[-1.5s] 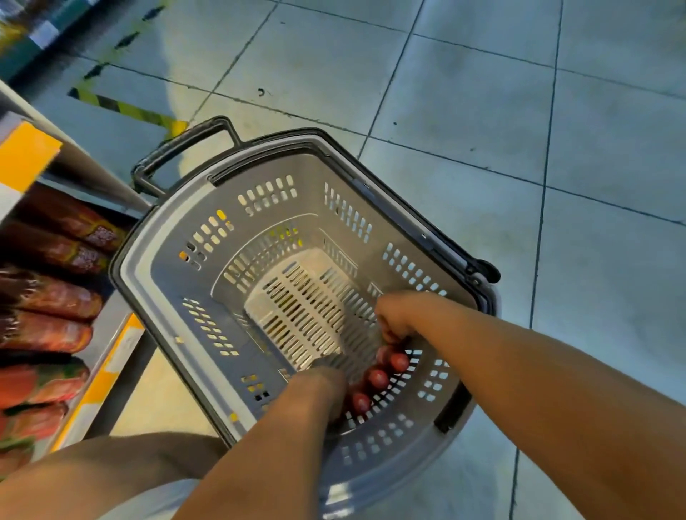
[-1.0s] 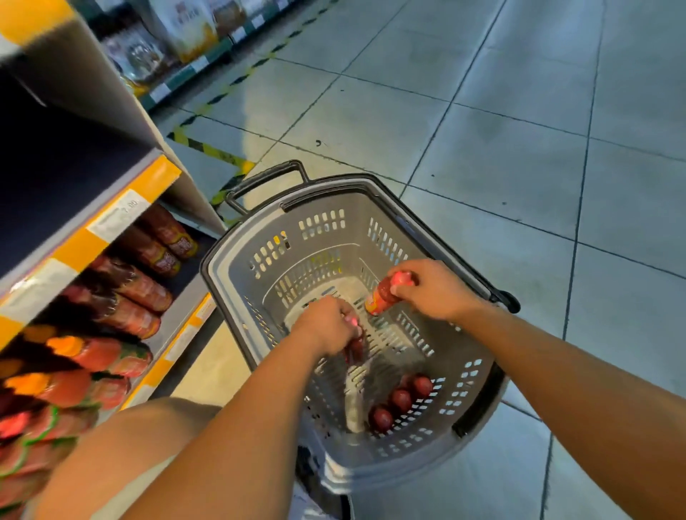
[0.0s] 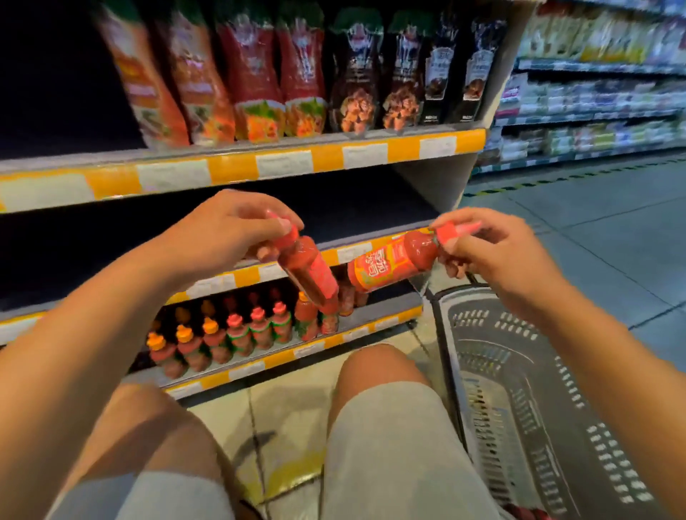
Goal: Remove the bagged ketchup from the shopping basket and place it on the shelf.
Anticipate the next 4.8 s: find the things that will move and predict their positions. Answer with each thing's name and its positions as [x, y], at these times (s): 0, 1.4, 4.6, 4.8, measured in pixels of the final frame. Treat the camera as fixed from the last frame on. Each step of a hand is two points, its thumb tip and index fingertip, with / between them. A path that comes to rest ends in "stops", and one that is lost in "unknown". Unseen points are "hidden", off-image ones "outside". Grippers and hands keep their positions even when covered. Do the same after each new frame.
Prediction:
red sauce bottle with pink cap: [308, 268] [71, 392] [101, 360] hidden
red sauce bottle with pink cap: [397, 258] [112, 357] [128, 347] [128, 347]
left hand: [289, 226]/[299, 231] [58, 376]/[68, 377] [96, 342]/[79, 352] [101, 358]/[88, 342]
right hand: [446, 247]/[433, 231] [117, 341]/[118, 341] [129, 333]/[142, 326] [156, 355]/[151, 328]

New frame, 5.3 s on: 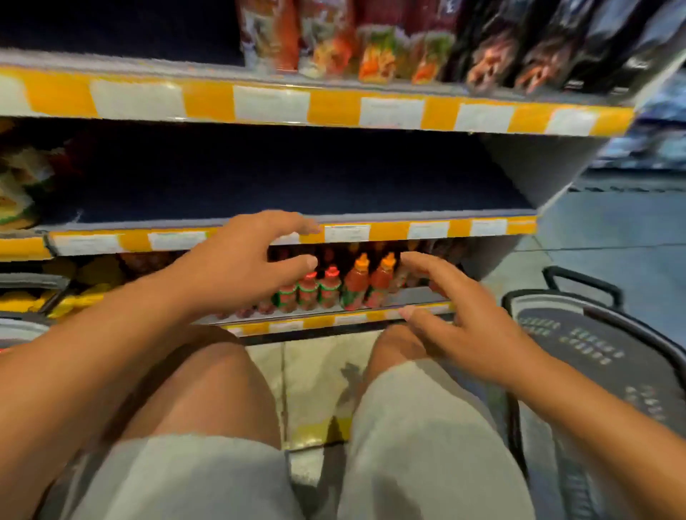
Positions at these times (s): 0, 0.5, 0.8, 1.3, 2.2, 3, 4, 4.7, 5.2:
red sauce bottle with pink cap: hidden outside outside outside hidden [608, 269] [84, 281] [110, 316] [125, 310]
red sauce bottle with pink cap: hidden outside outside outside [578, 504] outside [228, 256] [175, 299] [174, 303]
left hand: [315, 257]/[321, 226] [620, 434]/[623, 401] [621, 496]/[613, 479] outside/[557, 514] [571, 495]/[565, 490] [557, 238]/[562, 233] [97, 239]/[99, 249] [109, 300]/[109, 305] unknown
right hand: [402, 307]/[402, 254] [654, 474]/[651, 442] outside outside [588, 513]/[580, 509] outside [235, 222]/[253, 228] [179, 282]/[189, 285] [173, 289]/[177, 290]

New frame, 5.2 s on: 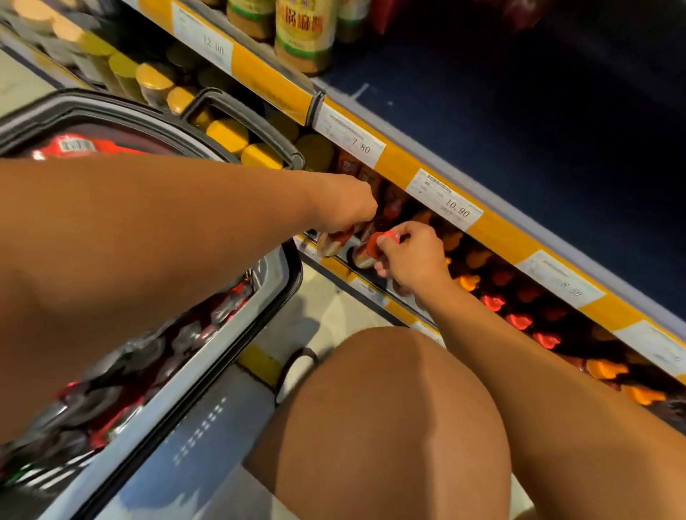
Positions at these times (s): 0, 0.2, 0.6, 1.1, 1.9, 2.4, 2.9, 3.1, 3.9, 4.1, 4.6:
red sauce bottle with pink cap: [341, 236] [344, 234] [350, 232] [345, 227] [357, 233] stops
right hand: [385, 235]/[388, 240] [377, 234]/[380, 240] [380, 221]/[386, 229] [384, 218]/[389, 228] [460, 330]/[468, 296] outside unknown

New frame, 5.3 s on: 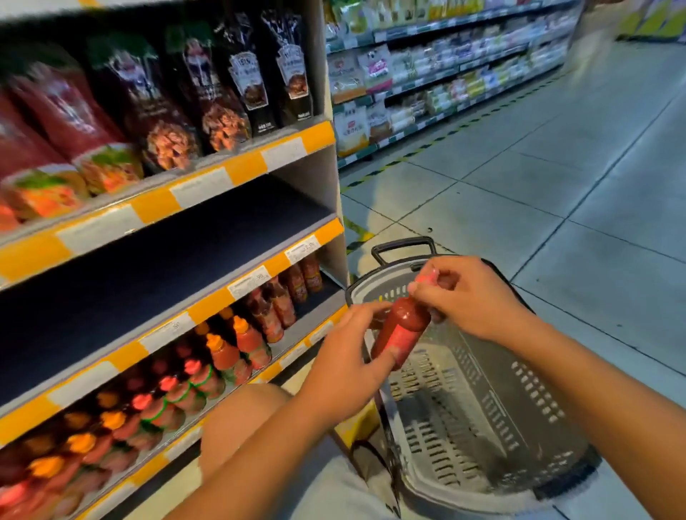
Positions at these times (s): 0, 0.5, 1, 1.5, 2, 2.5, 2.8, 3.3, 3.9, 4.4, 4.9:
red sauce bottle with pink cap: [403, 326] [65, 362] outside outside outside outside outside outside hidden hidden outside
left hand: [398, 346]/[399, 305] [155, 372]/[103, 305] outside outside outside outside outside outside outside outside outside
right hand: [408, 287]/[421, 297] [57, 256]/[136, 290] outside outside [12, 429]/[12, 392] [23, 432]/[16, 389] [14, 433]/[8, 390] [15, 432]/[9, 389] [20, 433]/[5, 389] [7, 443]/[1, 394] outside

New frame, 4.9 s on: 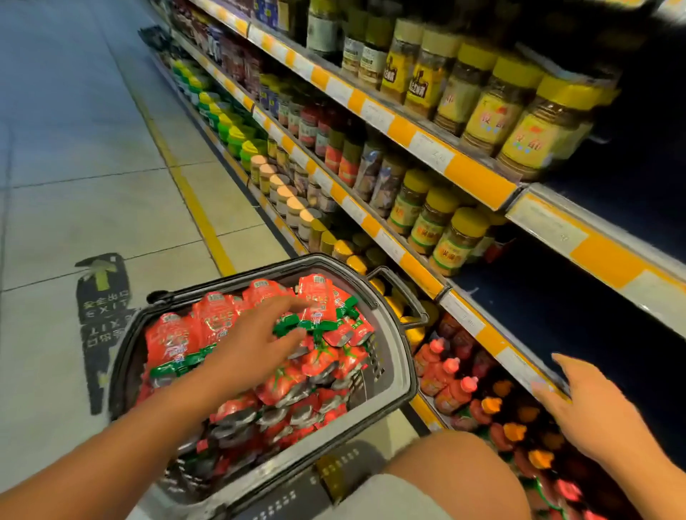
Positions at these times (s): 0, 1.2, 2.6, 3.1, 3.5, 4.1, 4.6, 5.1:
red ketchup pouch with green spout: [214, 319] [163, 341] [514, 313] outside [684, 186] [659, 192] [654, 192] [661, 174]
red ketchup pouch with green spout: [264, 298] [205, 328] outside outside outside outside outside outside
left hand: [304, 330]/[311, 307] [178, 391]/[183, 349] [496, 254]/[484, 248] outside [677, 154]/outside [651, 211]/[659, 173] [648, 211]/[650, 174] [656, 187]/[644, 148]
right hand: [531, 386]/[552, 360] [218, 369]/[220, 332] outside outside outside outside outside outside

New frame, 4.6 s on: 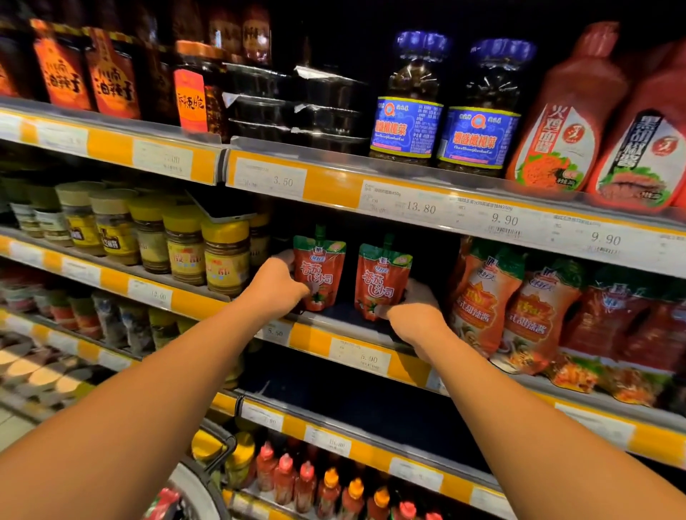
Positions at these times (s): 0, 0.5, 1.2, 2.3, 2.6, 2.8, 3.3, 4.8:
red ketchup pouch with green spout: [317, 273] [325, 251] [334, 229] [331, 226] [325, 229] [325, 229] [325, 229] hidden
red ketchup pouch with green spout: [382, 282] [375, 258] [365, 233] [360, 230] [358, 231] [358, 231] [358, 231] hidden
left hand: [318, 289]/[310, 262] [324, 263]/[309, 238] [338, 224]/[326, 209] [333, 232]/[311, 210] [298, 272]/[299, 240] [250, 322]/[260, 263] outside outside
right hand: [371, 312]/[386, 288] [366, 287]/[373, 270] [356, 249]/[364, 236] [361, 251]/[373, 233] [343, 283]/[360, 239] [315, 314]/[330, 258] [152, 459]/[166, 381] outside

